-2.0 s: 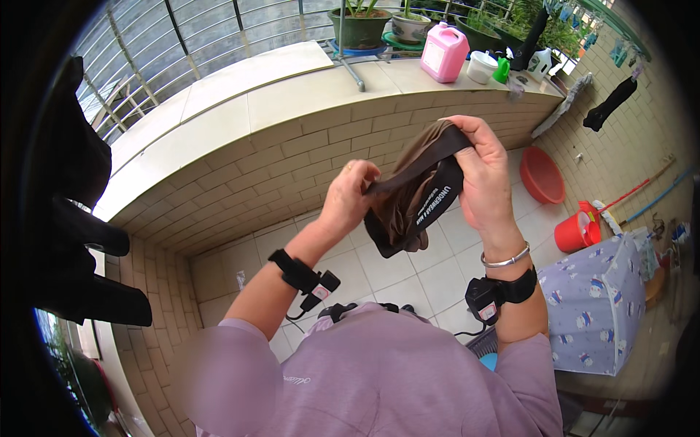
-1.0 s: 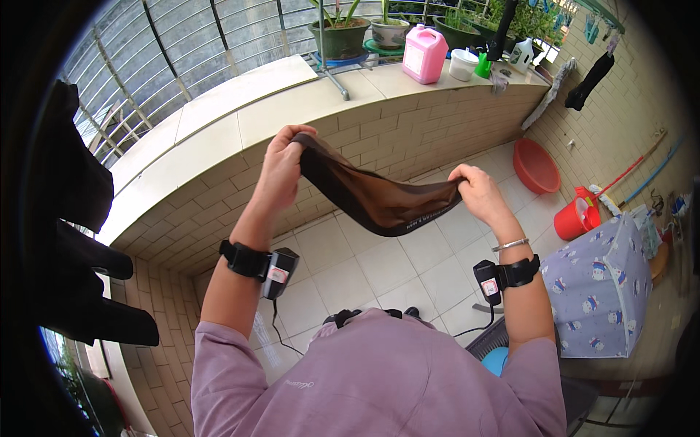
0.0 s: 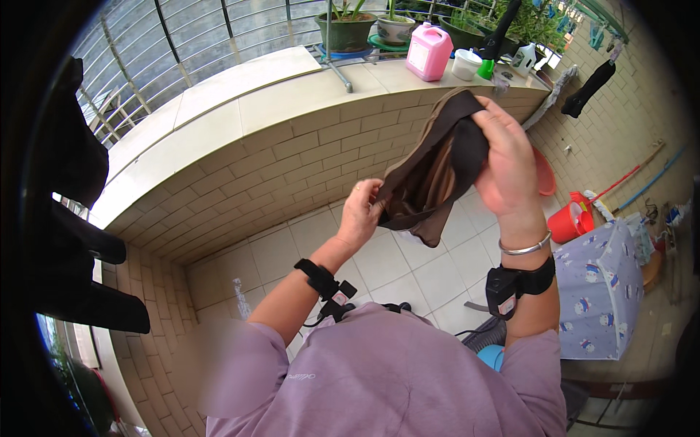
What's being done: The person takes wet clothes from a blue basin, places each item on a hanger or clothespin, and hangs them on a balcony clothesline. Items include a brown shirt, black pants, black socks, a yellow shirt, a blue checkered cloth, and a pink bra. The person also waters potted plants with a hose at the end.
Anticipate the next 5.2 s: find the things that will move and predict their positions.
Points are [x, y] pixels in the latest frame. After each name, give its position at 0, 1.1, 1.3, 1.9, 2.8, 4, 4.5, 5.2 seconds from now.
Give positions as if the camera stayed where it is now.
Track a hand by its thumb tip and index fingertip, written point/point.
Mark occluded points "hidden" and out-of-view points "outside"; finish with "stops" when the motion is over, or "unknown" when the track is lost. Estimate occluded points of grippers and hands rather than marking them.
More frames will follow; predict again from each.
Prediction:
brown underwear with dark waistband: [434, 169] [373, 200] [368, 196] [372, 202] [365, 188] [353, 203] [364, 160] [368, 146]
left hand: [381, 200]/[380, 186] [281, 149]/[291, 145] [322, 135]/[328, 130] [342, 166]/[334, 139] [256, 158]/[272, 151] [298, 201]/[295, 182] [312, 167]/[318, 156] [316, 150]/[326, 150]
right hand: [475, 109]/[457, 98] [464, 197]/[463, 192] [439, 201]/[442, 186] [393, 148]/[382, 151] [483, 176]/[472, 166] [408, 208]/[416, 207] [420, 157]/[423, 162] [418, 145]/[420, 147]

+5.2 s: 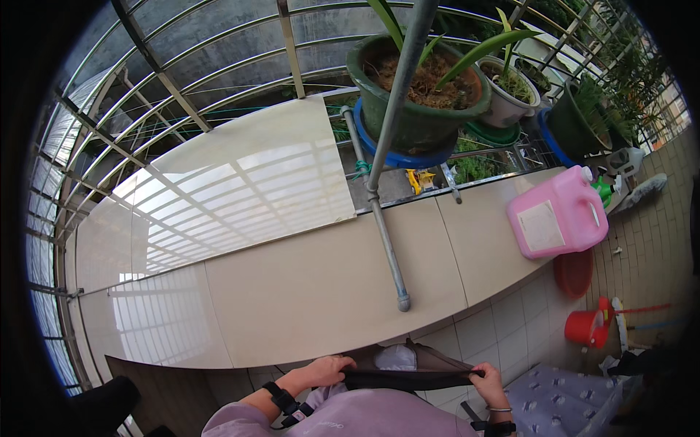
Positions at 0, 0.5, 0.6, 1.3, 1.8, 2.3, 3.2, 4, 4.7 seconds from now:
brown underwear with dark waistband: [410, 371] [413, 370] [411, 369] [399, 390] outside outside outside outside outside
left hand: [340, 376]/[354, 367] [343, 379]/[354, 371] [343, 378]/[352, 369] [345, 391]/[345, 388] outside outside outside unknown
right hand: [470, 374]/[472, 372] [461, 376]/[472, 379] [460, 376]/[471, 379] [461, 391]/[464, 383] [446, 427]/[441, 422] outside outside unknown

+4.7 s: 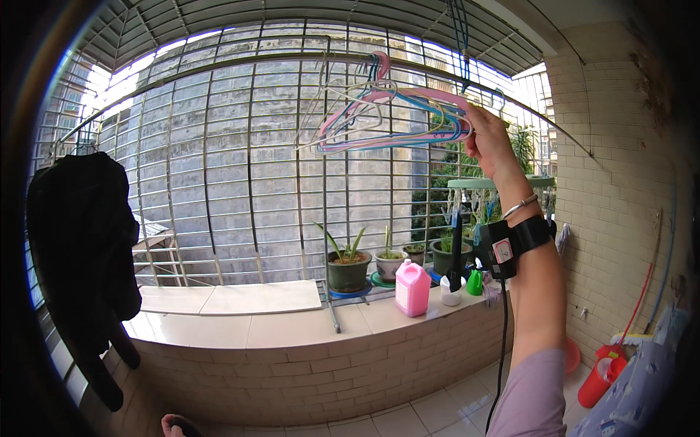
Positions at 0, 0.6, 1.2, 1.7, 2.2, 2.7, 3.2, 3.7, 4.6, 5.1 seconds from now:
brown underwear with dark waistband: [188, 428] [196, 433] [187, 424] [196, 426] [195, 427] [195, 425] [197, 430] [204, 435] [229, 399] [242, 400]
yellow wire hanger: hidden hidden hidden [232, 118] [186, 127] [222, 115] [208, 139] [256, 130] [290, 397] [309, 400]
pink plastic hanger: [392, 115] [253, 119] [194, 125] [136, 150] [136, 150] [136, 150] [136, 150] [136, 150] hidden hidden
bunch of wire hangers: [383, 118] [258, 121] [207, 127] [151, 149] [151, 149] [151, 149] [151, 149] [151, 149] hidden hidden
left hand: [175, 426]/[174, 417] [179, 426]/[175, 416] [175, 413]/[172, 401] [183, 416]/[178, 404] [181, 420]/[177, 409] [183, 419]/[180, 408] [184, 423]/[180, 413] [196, 420]/[191, 415] [215, 358]/[212, 356] [229, 356]/[220, 353]
right hand: [468, 104]/[458, 111] [336, 103]/[332, 109] [276, 102]/[282, 96] [274, 103]/[280, 102] [221, 79]/[233, 72] [272, 99]/[279, 98] [230, 105]/[222, 117] [268, 101]/[269, 112] outside/[319, 425] [354, 434]/[332, 428]

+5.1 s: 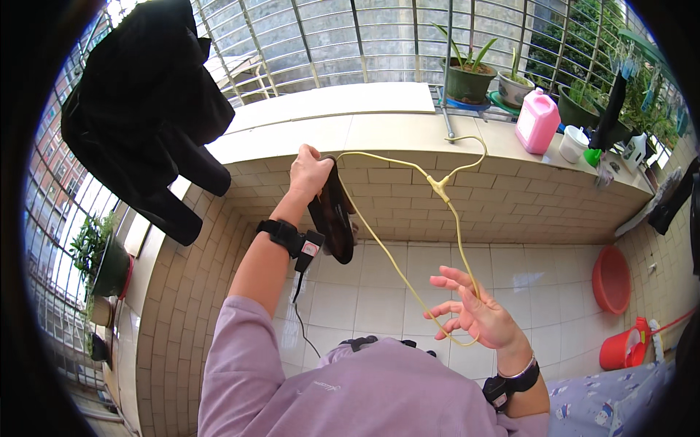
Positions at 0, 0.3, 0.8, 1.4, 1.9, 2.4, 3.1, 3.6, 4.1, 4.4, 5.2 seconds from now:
brown underwear with dark waistband: [334, 216] [343, 227] [338, 212] [378, 215] [396, 215] [369, 169] [435, 228] [444, 241] [501, 242] [644, 127] outside
yellow wire hanger: [421, 224] [425, 233] [431, 234] [431, 227] [544, 164] [532, 142] [367, 166] [414, 149] [469, 162] [624, 18] hidden
left hand: [325, 161]/[314, 158] [326, 164]/[315, 163] [328, 158]/[316, 156] [372, 170]/[360, 152] [421, 76]/[388, 85] [378, 58]/[348, 72] [293, 167]/[277, 173] [334, 139]/[331, 158] [376, 190]/[374, 186] [314, 208]/[316, 207] [320, 280]/[323, 278]
right hand: [470, 289]/[443, 270] [476, 301]/[448, 283] [488, 314]/[460, 295] [478, 291]/[453, 265] [479, 304]/[448, 275] [414, 289]/[417, 260] [542, 190]/[545, 176] [577, 232]/[549, 229] [635, 227]/[616, 233] unknown

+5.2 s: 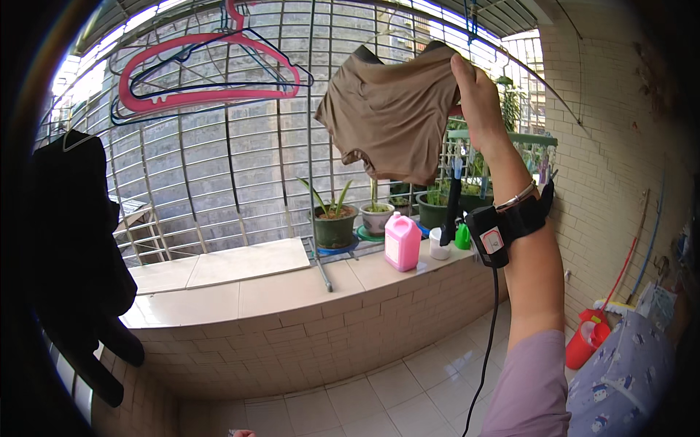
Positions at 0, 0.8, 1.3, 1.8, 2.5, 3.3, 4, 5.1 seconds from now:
brown underwear with dark waistband: [390, 113] hidden hidden hidden hidden hidden [408, 120] [408, 120]
black shorts: hidden hidden hidden outside hidden hidden outside [223, 355]
left hand: [253, 435]/[255, 433] [340, 420]/[340, 421] outside outside outside outside outside [152, 261]/[162, 244]

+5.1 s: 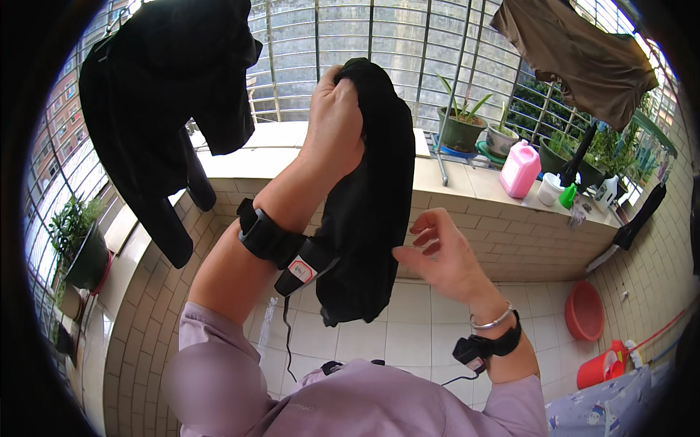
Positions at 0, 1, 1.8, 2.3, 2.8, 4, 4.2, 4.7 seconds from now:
black shorts: [370, 197] [334, 190] [347, 224] [358, 237] [387, 260] [242, 237] [226, 232] [218, 231]
left hand: [347, 75]/[361, 65] [289, 91]/[298, 73] [252, 145]/[256, 142] [270, 194]/[274, 197] [381, 211]/[389, 197] [222, 196]/[221, 190] [208, 197]/[206, 192] [199, 201]/[197, 194]
right hand: [400, 252]/[418, 231] [370, 218]/[369, 203] [475, 201]/[463, 192] [443, 179]/[445, 173] [382, 204]/[381, 191] outside outside outside

